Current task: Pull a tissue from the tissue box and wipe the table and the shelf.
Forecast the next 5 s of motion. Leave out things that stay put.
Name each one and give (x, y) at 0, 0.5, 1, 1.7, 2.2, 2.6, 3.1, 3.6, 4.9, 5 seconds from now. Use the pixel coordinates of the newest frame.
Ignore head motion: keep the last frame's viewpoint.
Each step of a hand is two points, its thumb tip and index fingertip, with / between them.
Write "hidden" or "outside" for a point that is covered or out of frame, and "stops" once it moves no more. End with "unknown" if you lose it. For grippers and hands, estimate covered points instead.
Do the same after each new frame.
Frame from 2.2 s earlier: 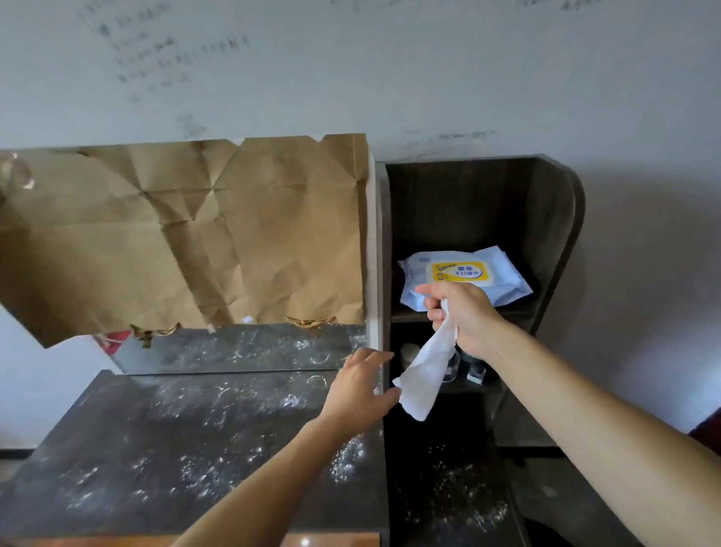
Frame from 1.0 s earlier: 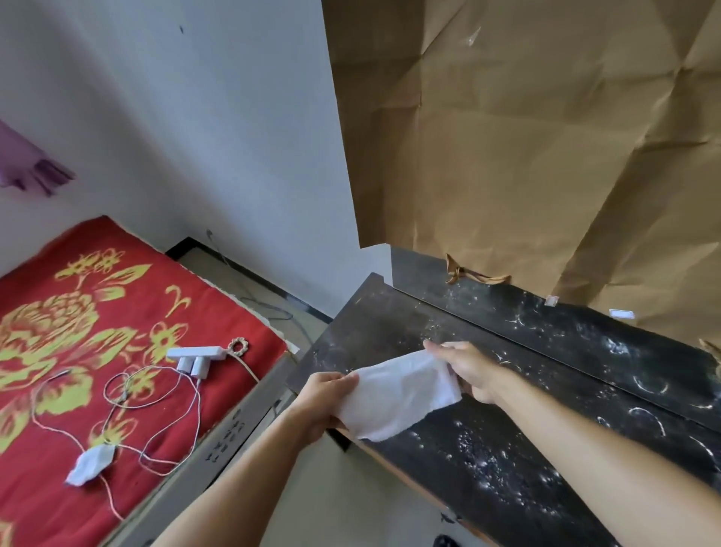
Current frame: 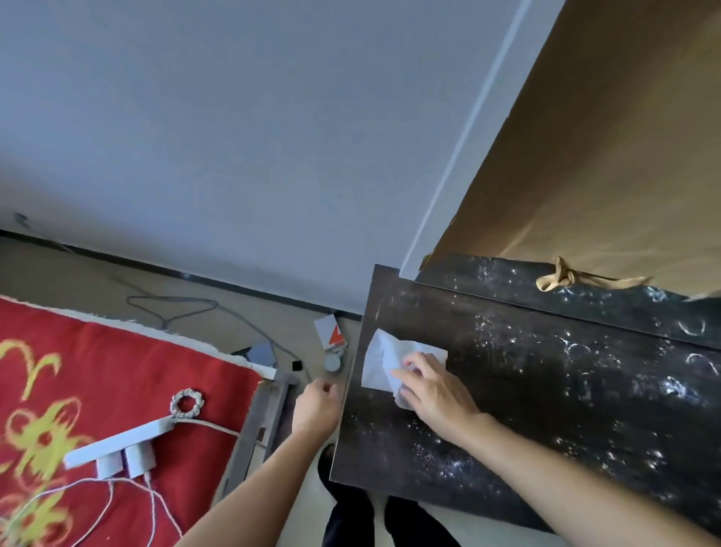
white wet wipe: (397, 363) (382, 311) (406, 306) (424, 366) (384, 397) (364, 398) (392, 411) (411, 441) (479, 432) (514, 418)
left hand: (331, 385)/(334, 396) (337, 386)/(348, 403) (340, 386)/(346, 393) (389, 304)/(392, 283) (389, 308)/(392, 278) (391, 309)/(394, 278) (401, 335)/(402, 304) (406, 337)/(402, 304) (393, 348)/(391, 321) (394, 348)/(391, 323)
right hand: (405, 393)/(398, 379) (394, 338)/(378, 323) (411, 324)/(405, 321) (426, 392)/(414, 378) (375, 416)/(370, 408) (369, 401)/(369, 381) (399, 417)/(392, 414) (403, 473)/(404, 439) (465, 452)/(463, 426) (503, 431)/(500, 422)

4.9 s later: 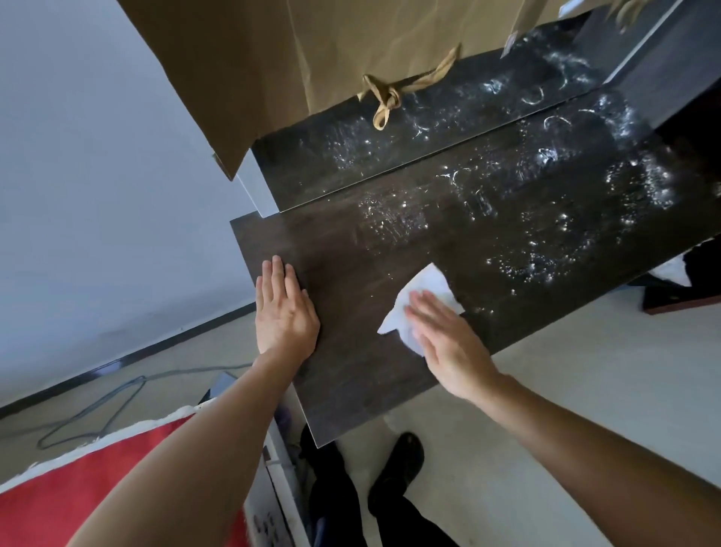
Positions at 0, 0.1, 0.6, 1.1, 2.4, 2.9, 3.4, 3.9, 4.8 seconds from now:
white wet wipe: (420, 302) (442, 269) (371, 274) (387, 214) (353, 210) (355, 228) (323, 222) (363, 259) (512, 272)
left hand: (299, 288)/(282, 264) (300, 287)/(283, 266) (303, 286)/(286, 268) (302, 286)/(287, 267) (295, 286)/(289, 270) (287, 295)/(280, 268) (282, 298)/(276, 276) (269, 317)/(258, 281) (375, 294)/(363, 269)
right hand: (418, 328)/(406, 308) (440, 287)/(434, 281) (387, 305)/(362, 286) (407, 245)/(381, 212) (361, 211)/(360, 209) (366, 226)/(361, 224) (334, 240)/(320, 229) (375, 296)/(358, 262) (507, 305)/(510, 271)

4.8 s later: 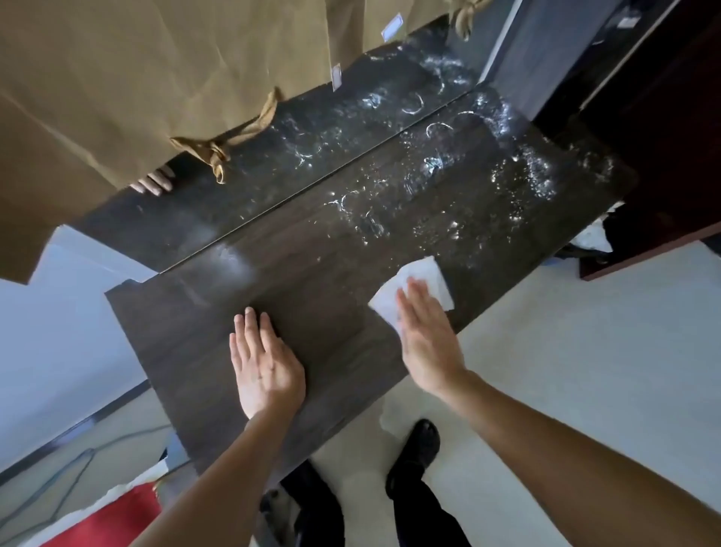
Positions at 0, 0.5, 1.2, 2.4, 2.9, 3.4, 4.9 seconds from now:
white wet wipe: (411, 291) (360, 319) (377, 210) (315, 217) (330, 187) (295, 255) (458, 280)
left hand: (273, 342)/(258, 317) (275, 342)/(257, 321) (268, 323)/(238, 305) (264, 317)/(238, 302) (265, 316)/(239, 300) (264, 317)/(239, 300) (365, 285)/(353, 262)
right hand: (412, 324)/(409, 290) (378, 351)/(355, 324) (378, 237)/(374, 214) (331, 234)/(316, 227) (337, 190)/(338, 185) (307, 257)/(304, 259) (475, 295)/(464, 278)

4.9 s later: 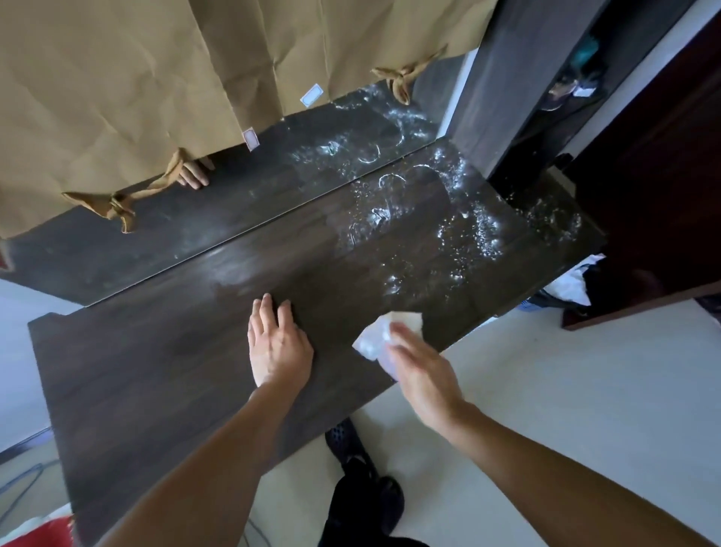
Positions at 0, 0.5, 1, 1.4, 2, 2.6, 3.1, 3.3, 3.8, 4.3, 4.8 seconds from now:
white wet wipe: (386, 337) (383, 309) (419, 234) (392, 222) (390, 178) (319, 215) (391, 188) (366, 262) (377, 352) (333, 212) (366, 374)
left hand: (292, 333)/(284, 309) (290, 302)/(279, 282) (290, 299)/(279, 284) (290, 299)/(279, 284) (289, 298)/(278, 284) (288, 298)/(278, 283) (288, 300)/(279, 284) (288, 301)/(279, 284) (296, 358)/(283, 340) (266, 386)/(249, 366) (267, 385)/(249, 365)
right hand: (403, 355)/(392, 335) (410, 326)/(384, 302) (436, 262)/(416, 227) (412, 242)/(392, 221) (380, 202)/(384, 173) (335, 235)/(316, 222) (403, 202)/(388, 192) (382, 270)/(362, 259) (391, 366)/(371, 355) (338, 207)/(340, 205) (361, 381)/(357, 372)

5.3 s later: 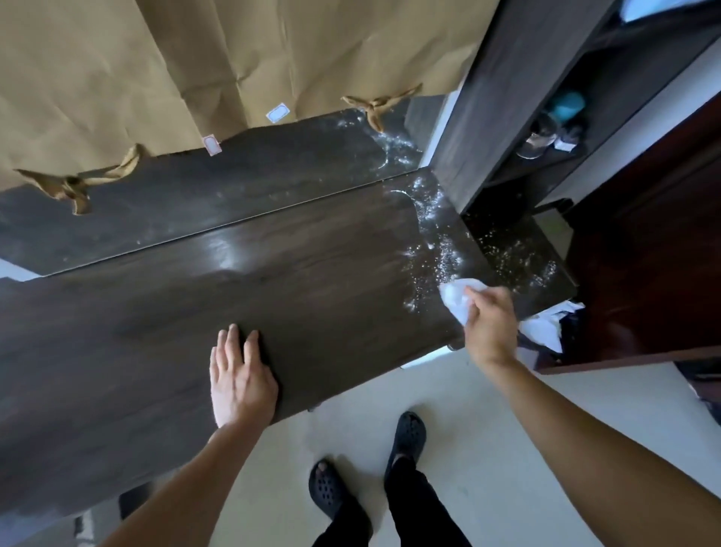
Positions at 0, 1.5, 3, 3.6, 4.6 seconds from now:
white wet wipe: (463, 298) (429, 303) (430, 220) (418, 179) (417, 203)
left hand: (256, 367)/(248, 343) (347, 315)/(327, 300) (335, 277)/(319, 262) stops
right hand: (474, 309)/(470, 296) (448, 324)/(416, 320) (434, 239)/(423, 222) (418, 196)/(423, 177) (430, 226)/(421, 201)

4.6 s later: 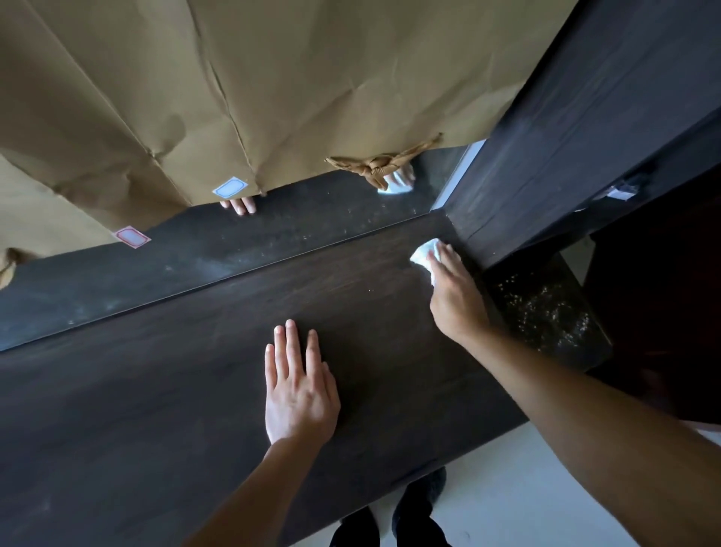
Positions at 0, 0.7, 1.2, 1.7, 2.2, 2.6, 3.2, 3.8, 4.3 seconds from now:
white wet wipe: (428, 256) (336, 275) (509, 385) (632, 345) (573, 351) (556, 367) (569, 315) (558, 266) (528, 240)
left hand: (319, 365)/(306, 336) (314, 366)/(306, 335) (346, 378)/(339, 346) (497, 341)/(477, 312) (501, 335)/(475, 310) stops
right hand: (444, 286)/(433, 254) (363, 299)/(336, 279) (540, 425)/(507, 386) (656, 358)/(640, 344) (583, 382)/(563, 359) (573, 389)/(546, 378) (580, 335)/(564, 325) (546, 290)/(538, 265) (512, 263)/(512, 239)

